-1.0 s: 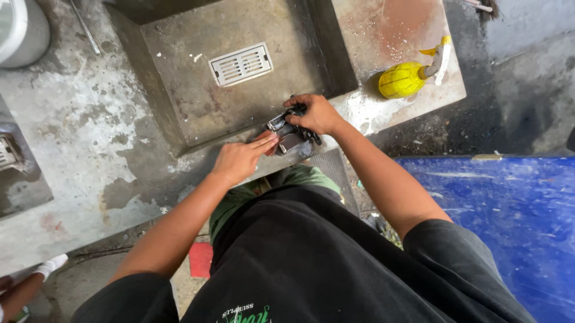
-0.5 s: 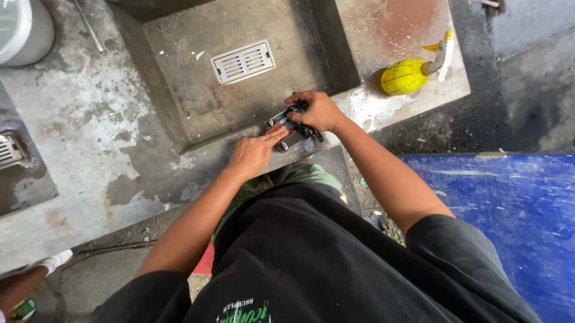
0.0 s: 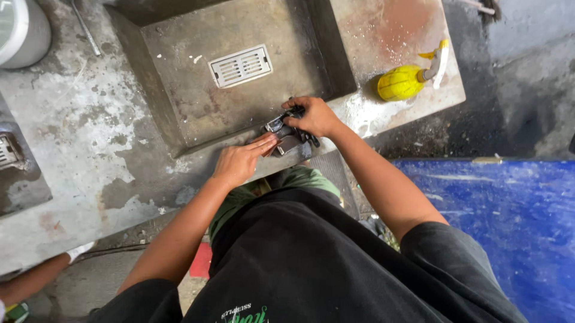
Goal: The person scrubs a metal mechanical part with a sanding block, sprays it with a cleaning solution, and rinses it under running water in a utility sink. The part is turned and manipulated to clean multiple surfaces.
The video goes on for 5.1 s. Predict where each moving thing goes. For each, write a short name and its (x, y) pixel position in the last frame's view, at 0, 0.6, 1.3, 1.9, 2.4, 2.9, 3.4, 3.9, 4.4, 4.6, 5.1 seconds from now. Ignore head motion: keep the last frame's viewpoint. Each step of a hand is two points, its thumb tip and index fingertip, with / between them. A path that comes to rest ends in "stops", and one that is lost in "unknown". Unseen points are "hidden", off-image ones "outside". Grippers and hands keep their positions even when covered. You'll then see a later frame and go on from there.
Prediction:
right hand: (288, 122)/(287, 107) (285, 123)/(285, 109) (286, 122)/(285, 107) (286, 122)/(284, 108) (283, 121)/(281, 107) (284, 120)/(283, 105) (286, 119)/(285, 105) (287, 119)/(285, 105) (285, 127)/(275, 108) (285, 124)/(280, 107) (286, 118)/(285, 104)

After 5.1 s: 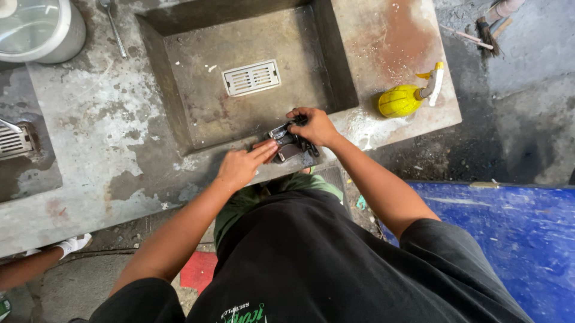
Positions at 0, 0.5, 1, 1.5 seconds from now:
left hand: (257, 162)/(276, 148) (257, 157)/(275, 144) (263, 159)/(276, 144) (241, 154)/(252, 141)
right hand: (291, 129)/(290, 116) (291, 126)/(292, 114) (294, 125)/(295, 114) (295, 122)/(300, 109)

